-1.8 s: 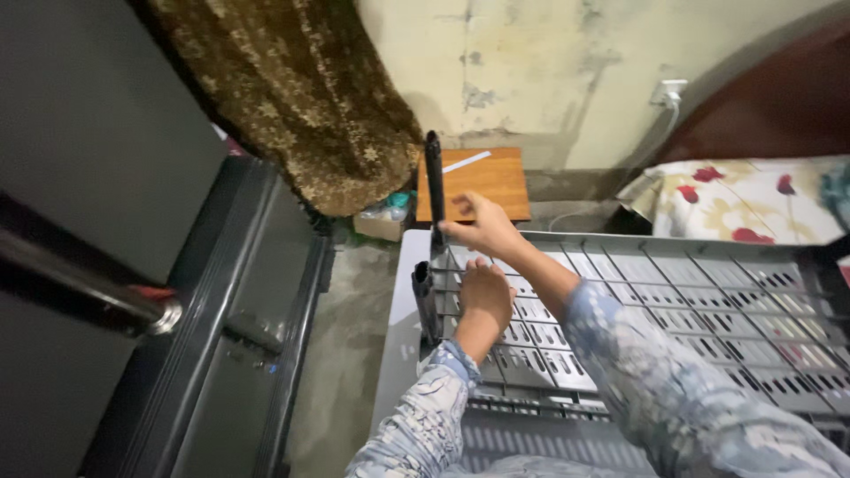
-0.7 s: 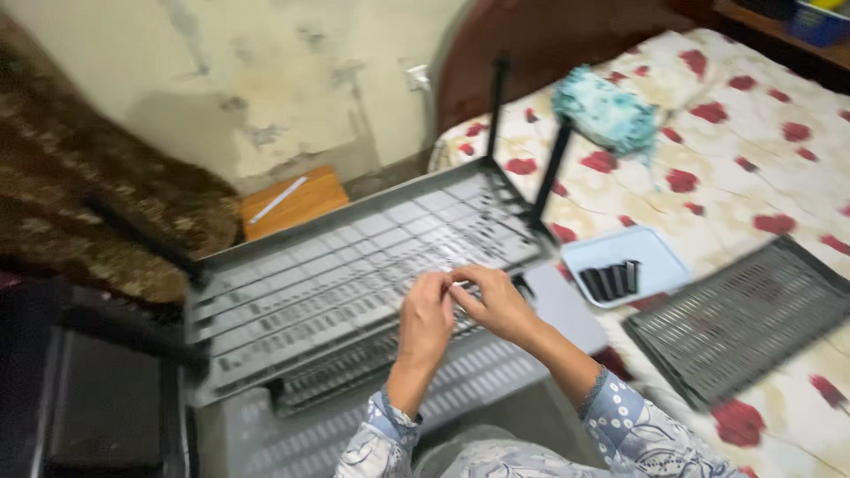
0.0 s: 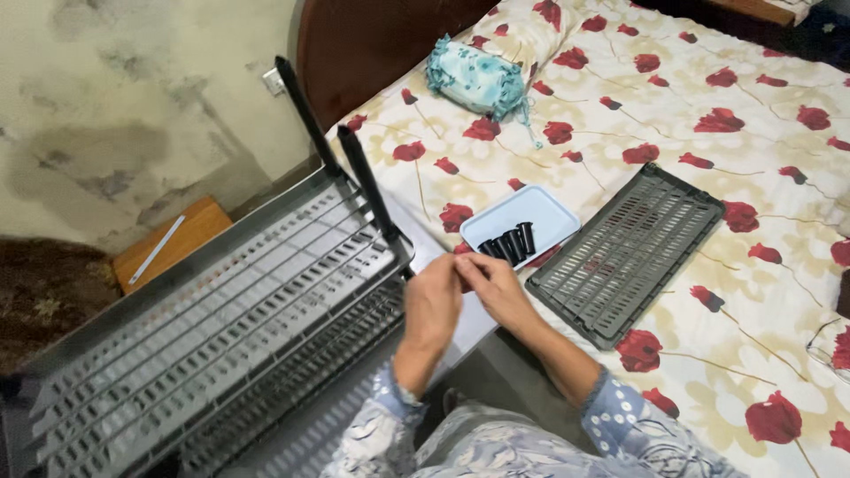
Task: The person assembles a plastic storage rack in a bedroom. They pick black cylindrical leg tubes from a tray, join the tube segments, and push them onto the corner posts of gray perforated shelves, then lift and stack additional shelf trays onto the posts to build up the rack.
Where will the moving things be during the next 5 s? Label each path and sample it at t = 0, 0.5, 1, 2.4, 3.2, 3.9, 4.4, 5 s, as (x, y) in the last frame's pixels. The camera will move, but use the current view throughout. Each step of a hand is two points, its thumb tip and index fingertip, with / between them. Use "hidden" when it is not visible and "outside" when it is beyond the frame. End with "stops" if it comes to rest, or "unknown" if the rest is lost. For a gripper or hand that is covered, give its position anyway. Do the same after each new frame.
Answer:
gray perforated shelf tray: (627, 254) (627, 254) (642, 250) (619, 246) (599, 140) (414, 88) (280, 150) (188, 165)
left hand: (454, 262)/(458, 260) (507, 213)/(506, 200) (578, 288)/(581, 273) (629, 308)/(620, 301) (562, 245)/(541, 250) (268, 380)/(257, 349) (50, 450)/(56, 422) outside
right hand: (461, 260)/(447, 264) (505, 207)/(491, 215) (574, 275)/(572, 281) (625, 266)/(621, 266) (608, 188)/(601, 185) (441, 209)/(409, 201) (292, 242)/(281, 235) (113, 285)/(97, 258)

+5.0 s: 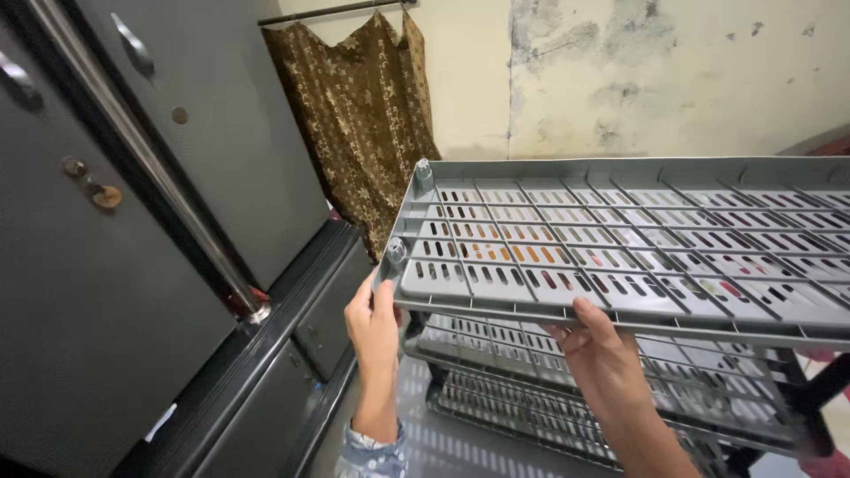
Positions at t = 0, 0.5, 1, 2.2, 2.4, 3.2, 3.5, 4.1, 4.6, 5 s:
gray perforated shelf tray: (651, 248) (600, 240) (577, 227) (545, 229) (545, 229) (533, 227) (539, 229) (575, 225) (578, 249) (565, 267)
left hand: (385, 282)/(391, 264) (373, 237)/(378, 233) (364, 238)/(371, 236) (355, 241)/(372, 232) (348, 248)/(370, 240) (379, 263)/(380, 254) (380, 261)/(381, 250) (390, 255)/(405, 240) (416, 211)/(422, 199) (419, 223)/(423, 207)
right hand: (581, 302)/(580, 275) (530, 270)/(524, 256) (518, 269)/(513, 255) (357, 230)/(355, 214) (369, 238)/(366, 226) (363, 243)/(358, 225) (366, 240)/(360, 220) (419, 180)/(423, 178) (397, 174)/(405, 170) (383, 176)/(405, 180)

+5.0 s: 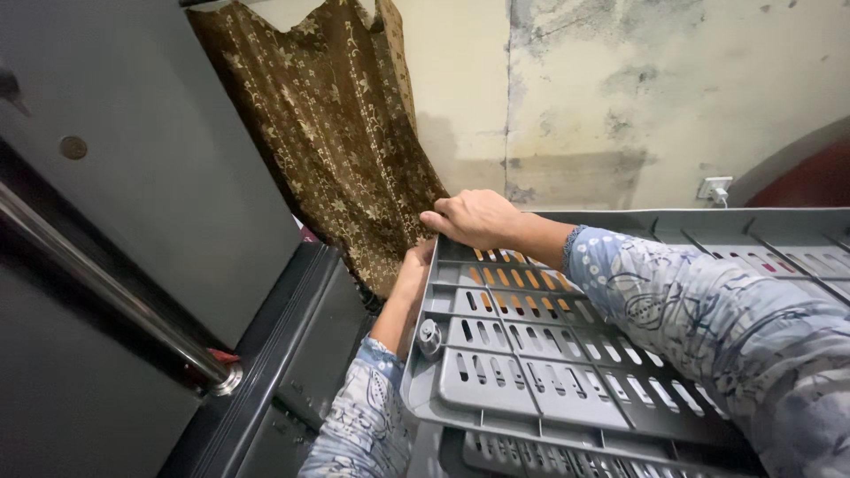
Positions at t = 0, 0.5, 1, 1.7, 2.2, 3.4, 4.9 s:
gray perforated shelf tray: (684, 325) (669, 329) (657, 320) (686, 309) (751, 326) (829, 420) (814, 400)
left hand: (455, 265)/(456, 244) (429, 232)/(447, 246) (449, 252)/(458, 245) (456, 240)/(436, 231) (527, 345)/(503, 325) outside outside
right hand: (426, 220)/(447, 221) (430, 221)/(439, 217) (431, 218)/(434, 191) (445, 225)/(438, 185) (525, 355)/(512, 327) outside outside

